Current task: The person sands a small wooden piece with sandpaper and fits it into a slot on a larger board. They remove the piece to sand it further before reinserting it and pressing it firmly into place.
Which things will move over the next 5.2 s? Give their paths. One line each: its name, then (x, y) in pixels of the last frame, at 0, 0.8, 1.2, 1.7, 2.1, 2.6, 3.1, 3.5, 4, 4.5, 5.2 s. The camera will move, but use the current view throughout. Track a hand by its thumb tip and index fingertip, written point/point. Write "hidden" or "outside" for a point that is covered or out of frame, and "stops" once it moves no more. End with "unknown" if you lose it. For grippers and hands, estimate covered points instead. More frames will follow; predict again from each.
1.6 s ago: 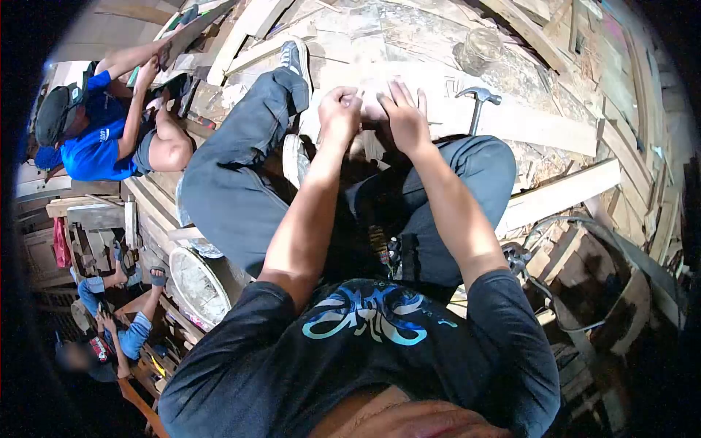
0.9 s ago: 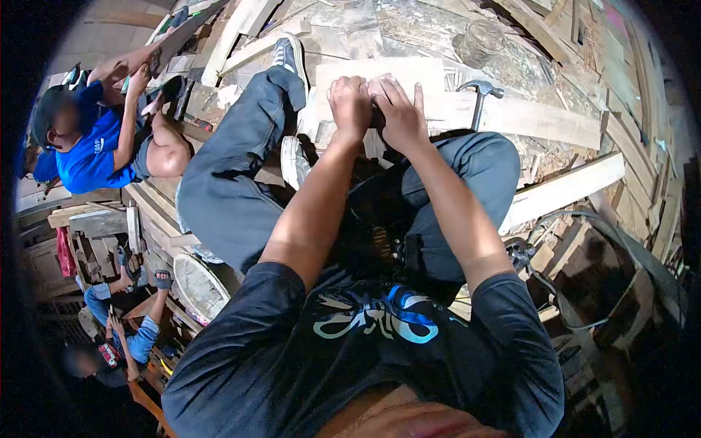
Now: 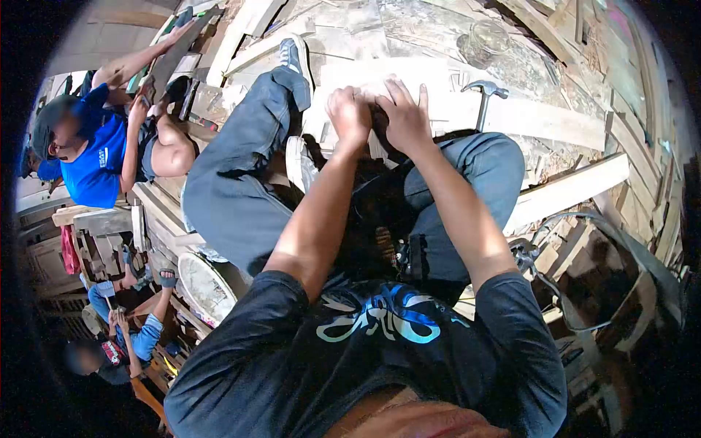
small pointed wooden peg: hidden hidden (345, 110) (341, 136) (333, 187) (337, 198) (368, 91) (352, 102) hidden hidden hidden
left hand: (360, 97)/(357, 96) (342, 111)/(343, 105) (331, 104)/(333, 93) (315, 137)/(321, 131) (313, 197)/(318, 182) (316, 214)/(314, 198) (360, 95)/(356, 92) (355, 102)/(353, 95) (358, 91)/(356, 88) (357, 100)/(356, 96) (319, 103)/(318, 101)
right hand: (394, 113)/(378, 99) (380, 115)/(380, 99) (369, 115)/(365, 101) (364, 131)/(365, 115) (364, 192)/(380, 166) (404, 197)/(412, 170) (384, 79)/(385, 74) (377, 108)/(375, 88) (388, 108)/(375, 91) (389, 110)/(376, 91) (387, 106)/(391, 80)

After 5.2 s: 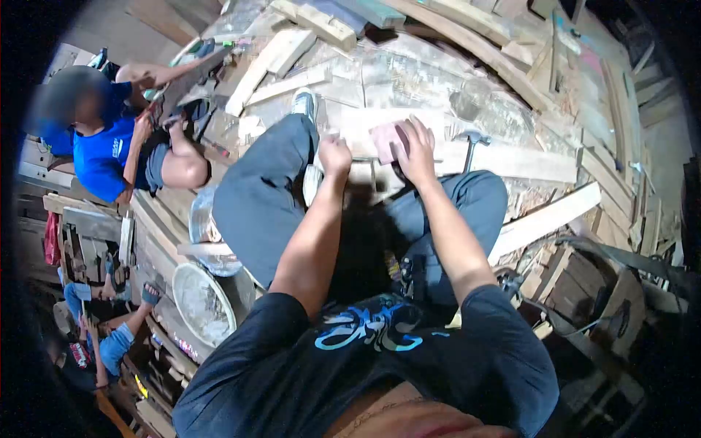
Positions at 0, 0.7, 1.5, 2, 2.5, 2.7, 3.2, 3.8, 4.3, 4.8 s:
small pointed wooden peg: hidden hidden (348, 268) hidden hidden hidden hidden (406, 118) (390, 128) (400, 120)
left hand: (341, 137)/(339, 137) (342, 141)/(341, 146) (345, 274)/(333, 280) (380, 340)/(368, 336) (391, 214)/(393, 202) (406, 189)/(405, 182) (430, 205)/(434, 199) (409, 129)/(407, 119) (379, 127)/(383, 122) (387, 108)/(390, 113)
right hand: (398, 143)/(403, 123) (419, 139)/(437, 129) (415, 218)/(409, 212) (404, 265)/(395, 251) (413, 116)/(405, 109) (417, 96)/(419, 90) (431, 112)/(430, 107) (420, 110)/(406, 114) (399, 122)/(398, 122) (410, 120)/(409, 119)

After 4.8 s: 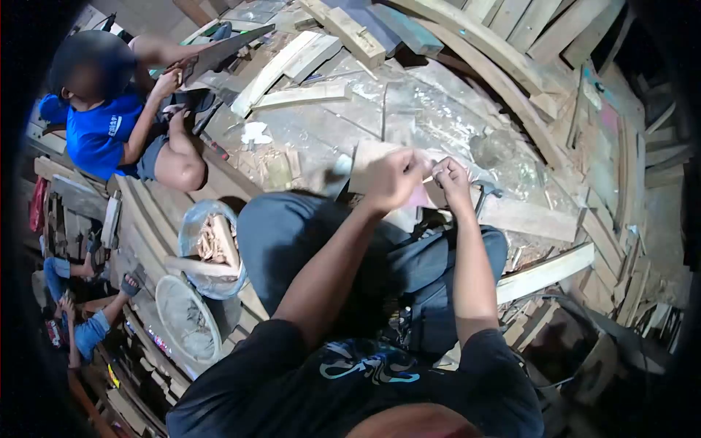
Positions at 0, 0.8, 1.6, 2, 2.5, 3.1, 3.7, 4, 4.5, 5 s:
small pointed wooden peg: (428, 175) (416, 189) hidden hidden hidden hidden (412, 148) (433, 178) (424, 161) (426, 159)
left hand: (420, 165)/(421, 169) (411, 197)/(415, 186) (405, 183)/(403, 181) (411, 175)/(407, 178) (403, 188)/(400, 188) (411, 177)/(407, 178) (411, 148)/(417, 137) (423, 182)/(431, 171) (407, 169)/(409, 153) (409, 167)/(409, 156)
right hand: (436, 173)/(435, 173) (422, 190)/(418, 186) (419, 195)/(418, 180) (420, 192)/(417, 179) (422, 192)/(418, 179) (424, 192)/(419, 178) (425, 193)/(430, 176) (431, 193)/(434, 176) (441, 171)/(441, 155) (452, 170)/(451, 162)

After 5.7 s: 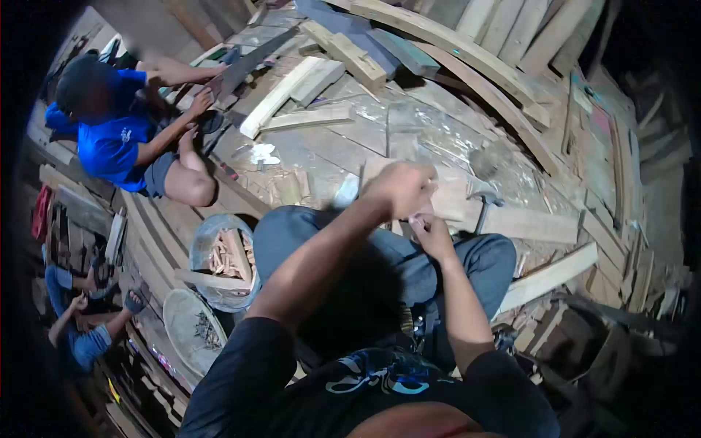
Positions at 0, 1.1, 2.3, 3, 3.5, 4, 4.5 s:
pink sandpaper square: (422, 208) (483, 164) (475, 160) (465, 162) (465, 164) (463, 165) (483, 168)
small pointed wooden peg: hidden (442, 171) (443, 177) (433, 158) (431, 159) (429, 161) (402, 133)
left hand: (427, 188)/(429, 177) (427, 173)/(438, 164) (435, 170)/(431, 182) (427, 158)/(424, 174) (427, 160)/(422, 173) (425, 168)/(425, 175) (396, 138)/(402, 151)
right hand: (412, 221)/(414, 227) (490, 177)/(483, 156) (483, 170)/(470, 147) (473, 172)/(462, 152) (471, 174)/(459, 153) (466, 174)/(457, 157) (490, 175)/(485, 152)

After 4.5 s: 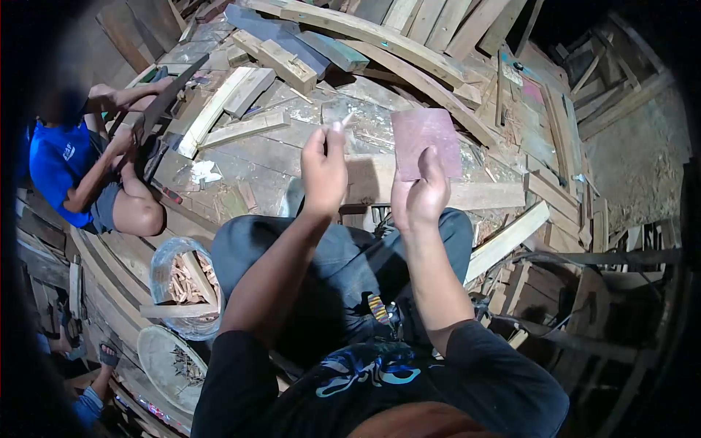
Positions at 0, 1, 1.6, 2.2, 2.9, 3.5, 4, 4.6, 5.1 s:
pink sandpaper square: (426, 143) (416, 135) (418, 140) (411, 138) (415, 142) (413, 144) (412, 144) (419, 137) (433, 139)
small pointed wooden peg: (344, 122) (380, 148) (388, 149) (383, 140) (387, 140) (385, 140) (383, 136) (394, 154) (400, 158)
left hand: (339, 127)/(345, 139) (376, 154)/(380, 146) (381, 153)/(374, 161) (375, 148)/(370, 152) (375, 151)/(369, 156) (378, 158)/(372, 164) (377, 154)/(369, 160) (385, 165)/(379, 169) (390, 165)/(386, 169)
right hand: (435, 147)/(426, 127) (404, 144)/(419, 125) (426, 144)/(420, 131) (421, 144)/(417, 129) (419, 147)/(416, 131) (420, 150)/(417, 133) (418, 151)/(414, 136) (425, 140)/(416, 132) (443, 146)/(431, 127)

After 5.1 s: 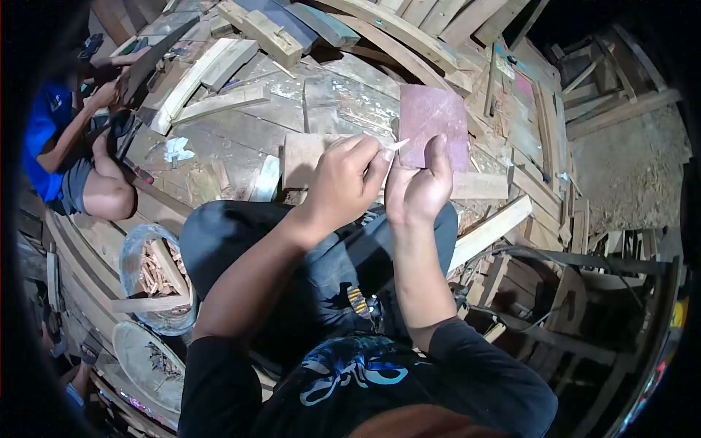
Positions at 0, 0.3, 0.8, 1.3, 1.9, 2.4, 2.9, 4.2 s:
pink sandpaper square: (434, 127) (436, 125) (427, 131) (413, 133) (414, 134) (429, 137) (422, 142) (426, 145)
small pointed wooden peg: (396, 146) (401, 147) (397, 148) (380, 125) (383, 138) (383, 149) (384, 138) (396, 155)
left hand: (385, 152)/(379, 156) (390, 154)/(382, 157) (388, 154)/(383, 156) (375, 140)/(367, 147) (376, 145)/(368, 153) (373, 155)/(365, 162) (375, 149)/(381, 129) (387, 161)/(384, 168)
right hand: (445, 136)/(432, 114) (447, 134)/(431, 113) (433, 136)/(423, 121) (420, 140)/(418, 121) (421, 141)/(413, 124) (435, 144)/(436, 127) (424, 145)/(429, 127) (432, 154)/(434, 141)

